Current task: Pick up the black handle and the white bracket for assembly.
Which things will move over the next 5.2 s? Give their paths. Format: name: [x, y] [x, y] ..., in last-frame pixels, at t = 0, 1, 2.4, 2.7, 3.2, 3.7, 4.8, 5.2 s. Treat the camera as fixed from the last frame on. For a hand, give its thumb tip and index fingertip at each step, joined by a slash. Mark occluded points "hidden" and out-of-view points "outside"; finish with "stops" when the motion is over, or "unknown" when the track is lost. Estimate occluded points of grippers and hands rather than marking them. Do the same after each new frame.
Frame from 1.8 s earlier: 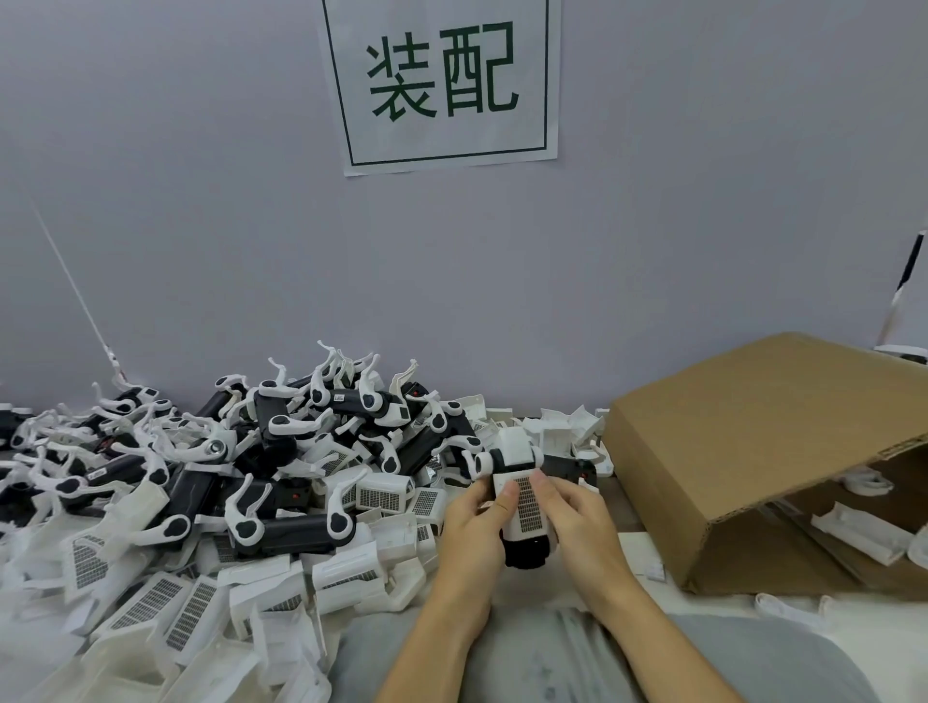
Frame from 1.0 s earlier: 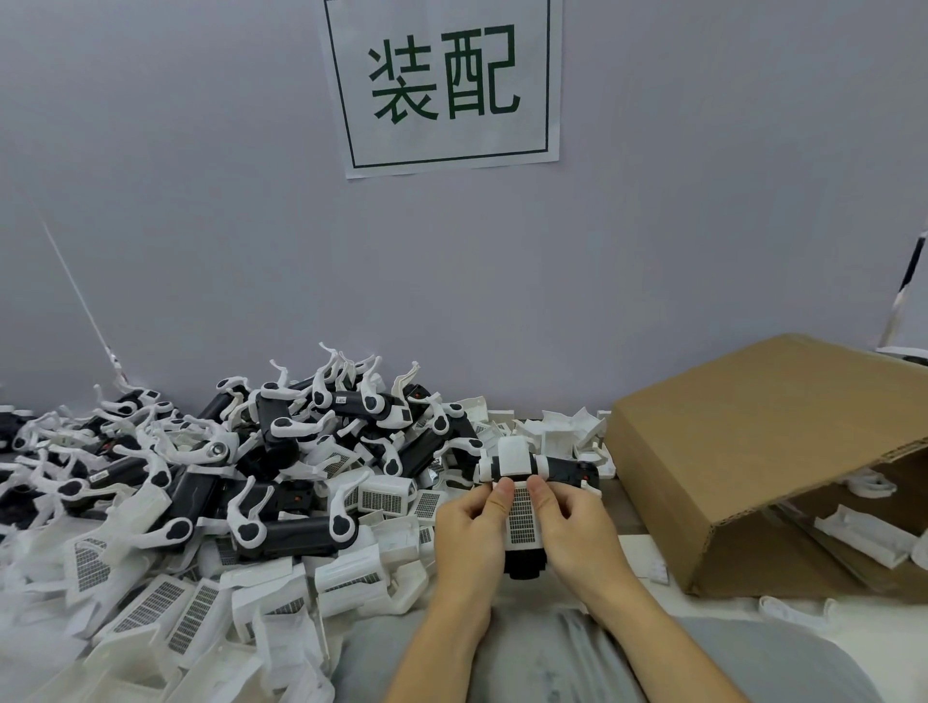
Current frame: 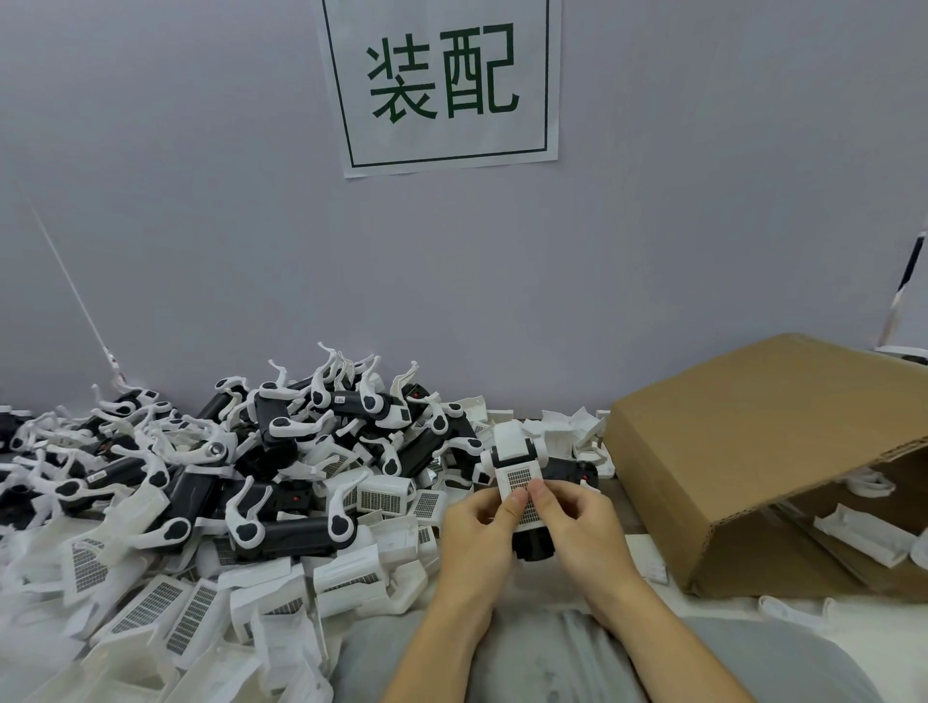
black handle body with white legs: [521, 491] [518, 485] [509, 475] [527, 475] [528, 489] [521, 491] [525, 483] [521, 463]
left hand: [521, 488]/[538, 494] [509, 494]/[517, 477] [476, 466]/[491, 487] [475, 467]/[485, 473] [460, 456]/[471, 438] [494, 479]/[476, 440] [521, 486]/[490, 447] [497, 461]/[473, 449]
right hand: [530, 480]/[514, 485] [530, 491]/[514, 473] [486, 511]/[514, 451] [527, 480]/[538, 463] [553, 477]/[521, 490] [555, 487]/[537, 493] [545, 492]/[516, 495] [543, 480]/[545, 461]

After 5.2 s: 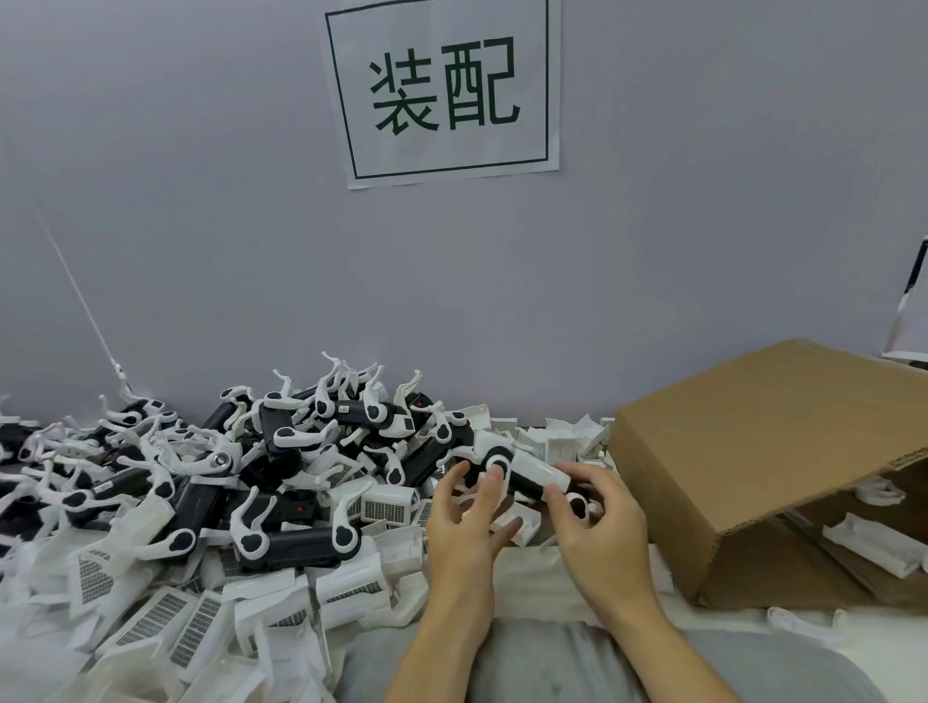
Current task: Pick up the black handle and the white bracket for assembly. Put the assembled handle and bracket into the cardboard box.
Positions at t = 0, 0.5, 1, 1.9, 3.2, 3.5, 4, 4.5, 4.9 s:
black handle body with white legs: [525, 473] [496, 495] [578, 494] hidden hidden hidden hidden hidden hidden
black handle body with white legs: [365, 415] [365, 415] [365, 415] [365, 415] [497, 502] [471, 494] [546, 462] [509, 480] [507, 479]
left hand: [500, 470]/[477, 458] [468, 467]/[462, 481] [528, 531]/[539, 552] [469, 450]/[481, 437] [487, 470]/[472, 445] [462, 466]/[447, 453] [506, 469]/[520, 496] [506, 475]/[516, 473] [511, 478]/[516, 473]
right hand: [547, 489]/[549, 471] [503, 538]/[506, 502] [596, 490]/[572, 512] [583, 475]/[557, 454] [546, 494]/[513, 510] [462, 551]/[480, 478] [529, 483]/[541, 489] [488, 538]/[500, 486] [500, 536]/[496, 512]

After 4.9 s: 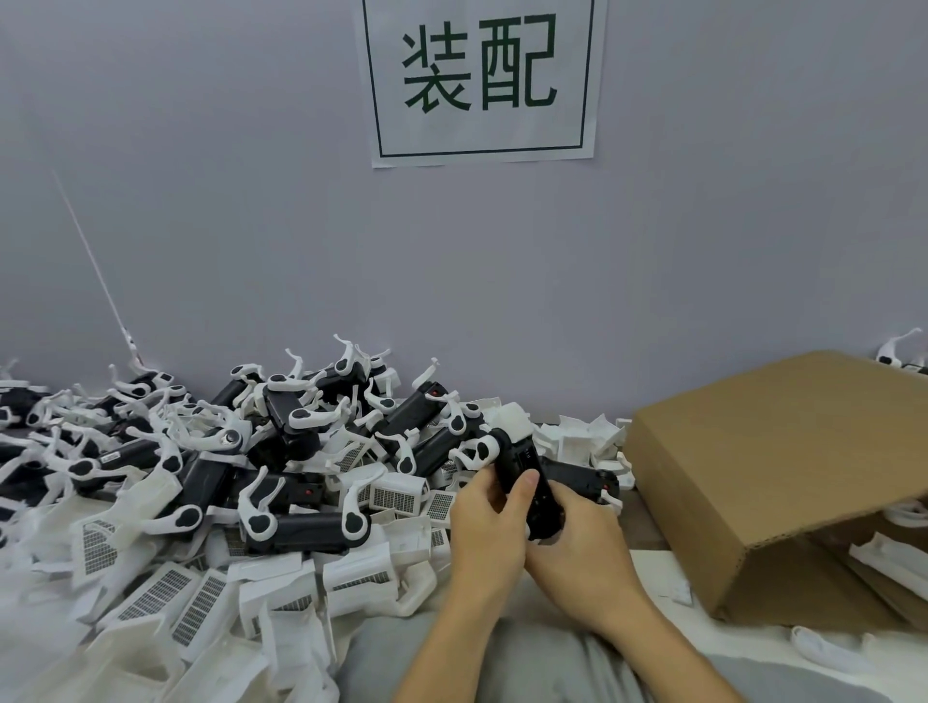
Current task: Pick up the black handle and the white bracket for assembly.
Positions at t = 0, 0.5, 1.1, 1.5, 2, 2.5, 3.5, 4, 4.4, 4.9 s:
black handle body with white legs: [525, 475] [540, 475] [560, 494] [493, 469] [476, 479] [511, 479] stops
left hand: [527, 474]/[534, 470] [521, 504]/[544, 482] [539, 518]/[552, 498] [465, 462]/[492, 462] [494, 455]/[489, 468] [500, 474]/[517, 465] stops
right hand: [515, 534]/[511, 509] [527, 491]/[550, 455] [541, 478]/[563, 454] [552, 486]/[530, 481] [563, 468]/[512, 487] [516, 513]/[501, 503] [515, 517]/[504, 502] [523, 536]/[517, 530] [512, 516]/[509, 517] [527, 536]/[515, 525]

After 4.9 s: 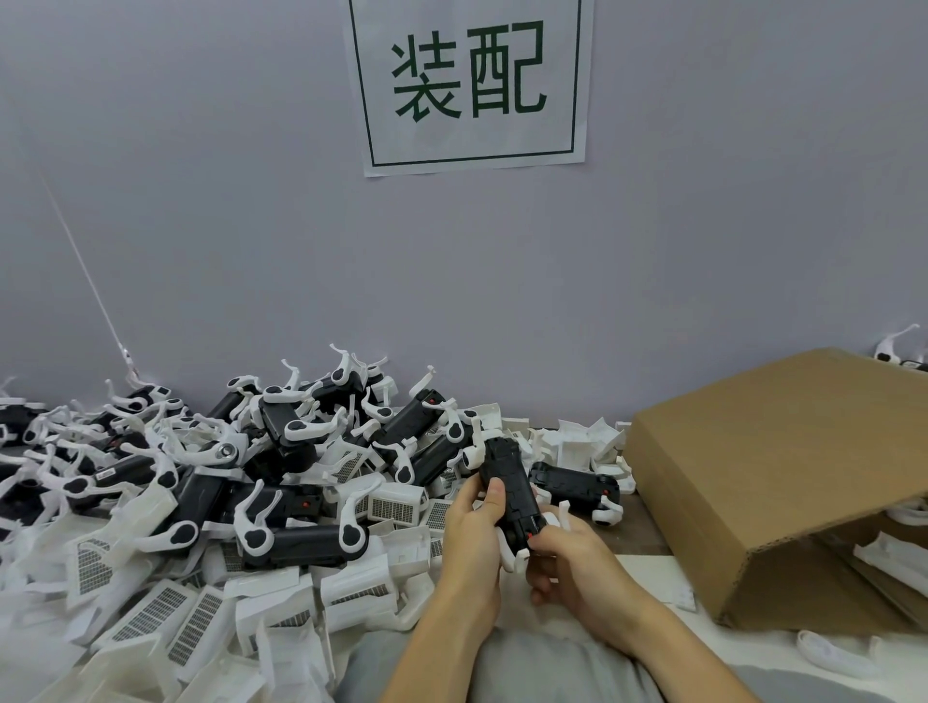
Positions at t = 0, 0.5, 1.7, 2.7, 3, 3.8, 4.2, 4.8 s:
black handle body with white legs: [510, 488] [511, 489] [511, 490] [473, 481] [475, 482] [482, 474] [460, 471] [511, 478]
white vented bracket cover: hidden hidden hidden [534, 529] [534, 529] [534, 529] [518, 529] [576, 531]
left hand: [495, 482]/[511, 475] [496, 481]/[511, 473] [496, 483]/[513, 475] [493, 466]/[470, 465] [470, 454]/[463, 470] [476, 466]/[501, 475] [454, 461]/[470, 458] [517, 479]/[521, 472]
right hand: [527, 544]/[515, 533] [518, 521]/[514, 535] [515, 523]/[509, 528] [545, 495]/[536, 474] [511, 504]/[499, 478] [560, 487]/[533, 483] [516, 548]/[509, 559] [570, 527]/[540, 468]

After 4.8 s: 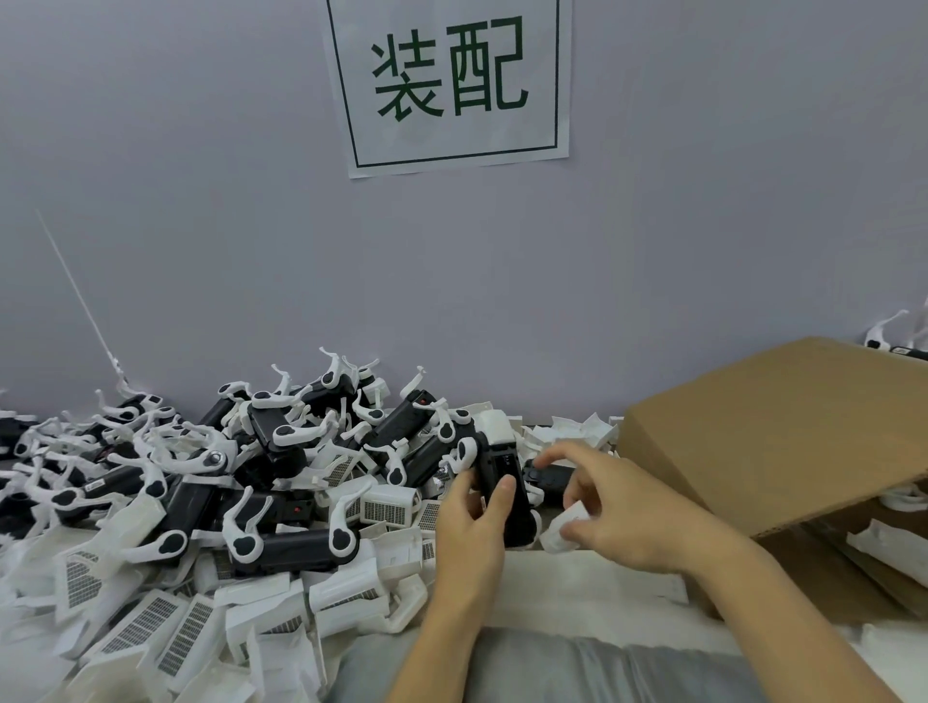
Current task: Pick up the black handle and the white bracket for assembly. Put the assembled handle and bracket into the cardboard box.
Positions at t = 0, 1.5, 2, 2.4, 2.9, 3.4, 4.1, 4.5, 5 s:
black handle body with white legs: [502, 477] [505, 484] [522, 495] [533, 489] [516, 479] [559, 472] [529, 515] [698, 326] hidden
white vented bracket cover: [566, 528] [505, 483] [524, 505] [533, 486] [516, 474] [553, 461] hidden hidden hidden
left hand: [507, 477]/[511, 470] [503, 465]/[516, 457] [514, 465]/[536, 486] [526, 473]/[546, 480] [516, 472]/[531, 476] [486, 473]/[510, 489] [487, 466]/[492, 463] [487, 481]/[507, 475] [499, 511]/[524, 500]
right hand: [561, 524]/[529, 466] [519, 471]/[520, 470] [522, 473]/[505, 471] [539, 457]/[519, 470] [524, 476]/[521, 456] [569, 468]/[566, 448] [540, 545]/[547, 546] [690, 337]/[678, 341] [607, 465]/[584, 447]

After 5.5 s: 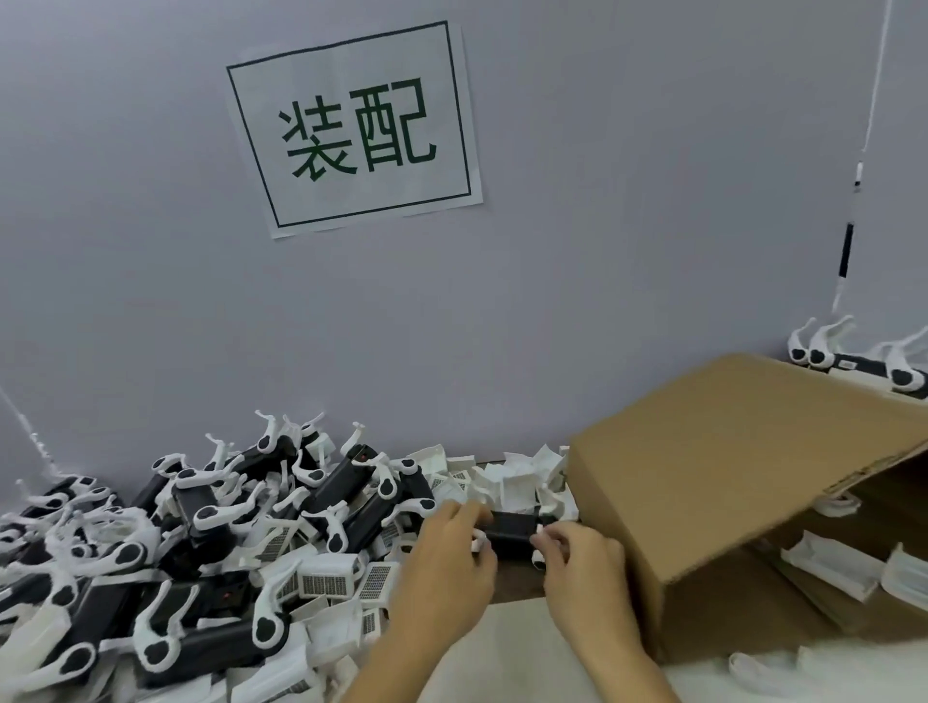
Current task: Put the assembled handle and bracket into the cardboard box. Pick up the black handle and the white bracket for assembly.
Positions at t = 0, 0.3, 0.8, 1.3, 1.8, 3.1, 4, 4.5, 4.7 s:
black handle body with white legs: [512, 533] [504, 500] [416, 535] [411, 529] [435, 531] [450, 529] [414, 537] [429, 538] [428, 541]
left hand: [488, 531]/[495, 507] [444, 540]/[456, 524] [430, 504]/[468, 522] [416, 528]/[428, 512] [450, 525]/[459, 516] [463, 531]/[463, 515] [404, 521]/[445, 511] [416, 522]/[449, 506] [416, 522]/[450, 509]
right hand: [540, 532]/[538, 560] [550, 491]/[546, 526] [487, 529]/[484, 536] [421, 577]/[454, 509] [439, 584]/[439, 545] [479, 518]/[507, 472] [449, 548]/[450, 554] [450, 568]/[447, 567] [455, 583]/[444, 572]

